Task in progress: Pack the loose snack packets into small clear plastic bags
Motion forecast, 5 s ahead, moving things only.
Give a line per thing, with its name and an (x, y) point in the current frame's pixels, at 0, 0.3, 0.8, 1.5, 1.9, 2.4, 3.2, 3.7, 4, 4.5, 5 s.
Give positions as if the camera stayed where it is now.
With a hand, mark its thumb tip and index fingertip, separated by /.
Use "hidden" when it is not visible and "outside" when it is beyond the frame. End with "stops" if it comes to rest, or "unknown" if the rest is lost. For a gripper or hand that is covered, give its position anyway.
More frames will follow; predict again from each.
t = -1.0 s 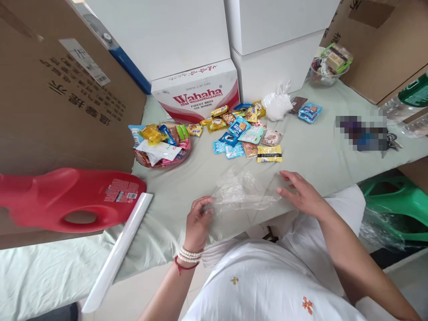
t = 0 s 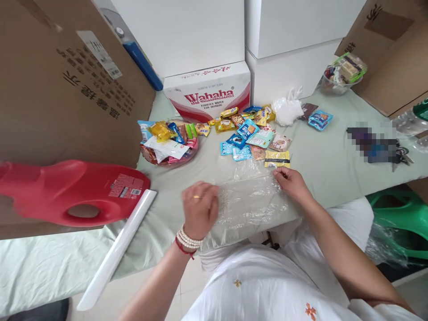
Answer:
clear plastic bag: (249, 201) (252, 197) (240, 199) (232, 194) (241, 207) (245, 209) (246, 205) (243, 191) (239, 192) (245, 194) (243, 198)
blue cookie packet: (236, 141) (236, 141) (234, 144) (256, 102) (244, 200) (241, 195) (248, 197) (248, 197) (248, 197) (251, 195) (244, 195)
small dark blue snack packet: (252, 110) (252, 110) (252, 110) (251, 102) (245, 183) (243, 188) hidden hidden hidden hidden hidden
left hand: (217, 194)/(219, 186) (226, 200)/(229, 185) (228, 209)/(228, 193) (227, 209)/(226, 191) (227, 209)/(228, 192) (227, 208)/(225, 191) (217, 246)/(226, 236) (214, 186)/(214, 185) (208, 195)/(218, 186) (240, 204)/(249, 193) (202, 197)/(210, 192)
right hand: (273, 172)/(272, 176) (285, 176)/(288, 181) (231, 152)/(238, 146) (253, 108)/(256, 95) (246, 196)/(240, 185) (246, 204)/(240, 188) (279, 233)/(267, 229) (275, 181)/(273, 178) (247, 171)/(241, 165) (241, 176)/(242, 177) (252, 206)/(237, 203)

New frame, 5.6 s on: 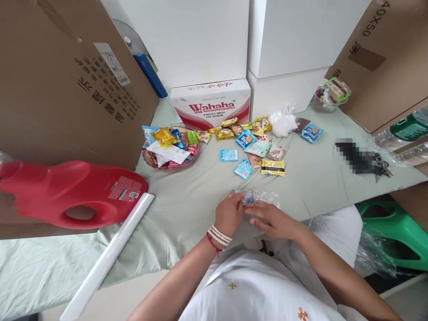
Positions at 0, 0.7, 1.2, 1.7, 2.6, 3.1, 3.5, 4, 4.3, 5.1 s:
clear plastic bag: (253, 199) (255, 194) (313, 156) (303, 139) stops
blue cookie packet: (249, 199) (256, 194) (313, 156) (303, 139) stops
pink plastic bowl: (171, 154) (171, 154) (171, 154) (171, 153) (222, 142) (261, 164) (312, 195) (349, 117) (335, 120) (330, 120)
light blue snack pouch: hidden hidden hidden hidden hidden hidden (231, 195) (226, 195) (215, 192) (212, 192)
light blue snack pouch: hidden hidden hidden hidden hidden hidden (238, 188) (235, 188) (228, 184) (226, 184)
left hand: (241, 200)/(247, 197) (256, 205)/(253, 185) (233, 213)/(236, 198) (194, 169)/(186, 161) (201, 147)/(203, 139) unknown
right hand: (250, 220)/(241, 215) (256, 200)/(252, 193) (316, 153)/(318, 155) (312, 141)/(316, 138) (310, 190)/(307, 190) (319, 201)/(308, 187) (365, 221)/(356, 203) (343, 132)/(341, 129) (325, 126)/(323, 123) (304, 120)/(302, 122)

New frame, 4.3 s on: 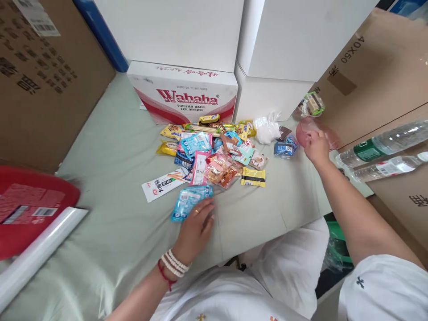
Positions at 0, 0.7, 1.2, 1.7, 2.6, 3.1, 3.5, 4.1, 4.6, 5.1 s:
clear plastic bag: hidden (279, 132) (274, 131) (270, 130) (246, 196) (246, 197) (239, 199) (252, 196) (243, 194) (230, 187)
left hand: (214, 217)/(219, 207) (217, 216)/(222, 219) (240, 204)/(240, 208) (232, 200)/(234, 202) (237, 197)/(233, 201) (235, 202)/(230, 204) (246, 212)/(240, 214) (231, 195)/(229, 198) (228, 194)/(228, 195) (222, 187)/(219, 190)
right hand: (306, 139)/(304, 136) (288, 130)/(285, 132) unknown

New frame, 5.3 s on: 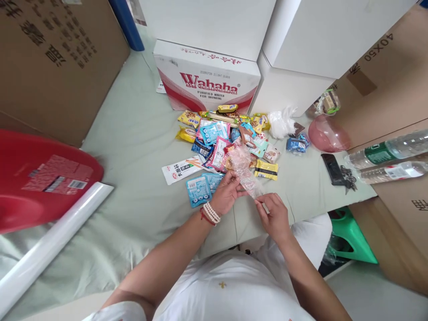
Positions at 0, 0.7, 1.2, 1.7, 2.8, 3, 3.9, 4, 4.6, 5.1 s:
clear plastic bag: (246, 175) (260, 186) (255, 188) (264, 205) (259, 195) (258, 196) (258, 208) (260, 203) (257, 216) (265, 229)
left hand: (242, 178)/(237, 180) (255, 191)/(251, 196) (258, 195)/(251, 199) (253, 189)/(247, 194) (251, 187)/(244, 193) (248, 200)/(240, 205) (248, 217)/(244, 220) (249, 217)/(245, 221) (236, 218)/(237, 205) (259, 211)/(250, 217)
right hand: (257, 203)/(257, 202) (266, 192)/(265, 198) (261, 193)/(260, 198) (286, 198)/(286, 203) (247, 211)/(246, 205) (249, 212)/(244, 211) (258, 216)/(255, 219) (253, 219)/(251, 222) (281, 217)/(279, 220) (299, 229)/(293, 228)

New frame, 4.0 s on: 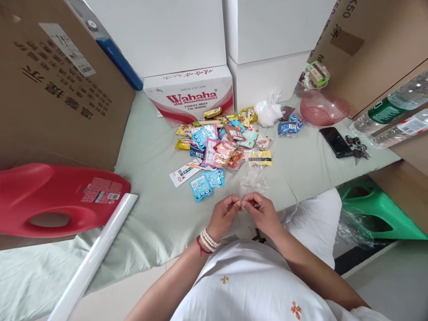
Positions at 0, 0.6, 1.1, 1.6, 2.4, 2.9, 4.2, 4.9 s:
clear plastic bag: (251, 187) (251, 199) (260, 210) (247, 204) (259, 213) (257, 206) (263, 197) (256, 196)
yellow packet with dark stripe: (259, 158) (259, 158) (259, 158) (259, 158) (259, 158) (259, 158) (246, 138) (247, 118)
left hand: (242, 201)/(241, 206) (232, 204)/(232, 192) (248, 193)/(245, 201) (223, 197)/(228, 197) (224, 185)/(225, 195) (225, 185)/(225, 195) (242, 207)/(247, 192) (243, 206)/(246, 192)
right hand: (244, 201)/(246, 205) (273, 196)/(274, 200) (293, 204)/(291, 205) (269, 184)/(268, 188) (292, 189)/(292, 195) (264, 185)/(264, 175) (246, 149)/(244, 135) (242, 113)/(255, 112)

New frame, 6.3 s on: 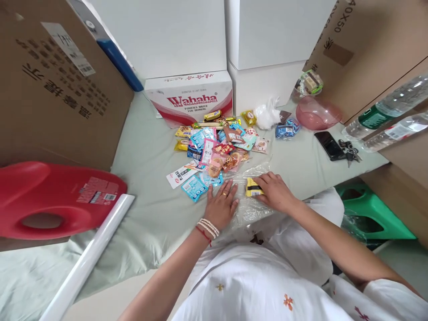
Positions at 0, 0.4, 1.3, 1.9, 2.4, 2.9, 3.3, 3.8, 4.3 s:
clear plastic bag: (254, 198) (255, 196) (258, 200) (257, 198) (256, 200) (256, 198) (252, 183) (256, 178) (254, 178)
yellow packet with dark stripe: (254, 188) (259, 185) (251, 192) (250, 192) (252, 192) (257, 187) (257, 187) (263, 185) (261, 185)
left hand: (237, 200)/(238, 186) (238, 200)/(235, 184) (234, 201)/(232, 183) (230, 208)/(242, 194) (221, 226)/(241, 205) (233, 218)/(236, 215) (223, 188)/(221, 195) (254, 195)/(263, 186) (252, 193)/(260, 186)
right hand: (255, 196)/(251, 182) (260, 194)/(256, 179) (257, 198)/(247, 187) (256, 196)/(245, 185) (256, 202)/(246, 180) (284, 208)/(276, 206) (272, 174)/(274, 178) (270, 166)/(270, 168) (265, 171)/(265, 168)

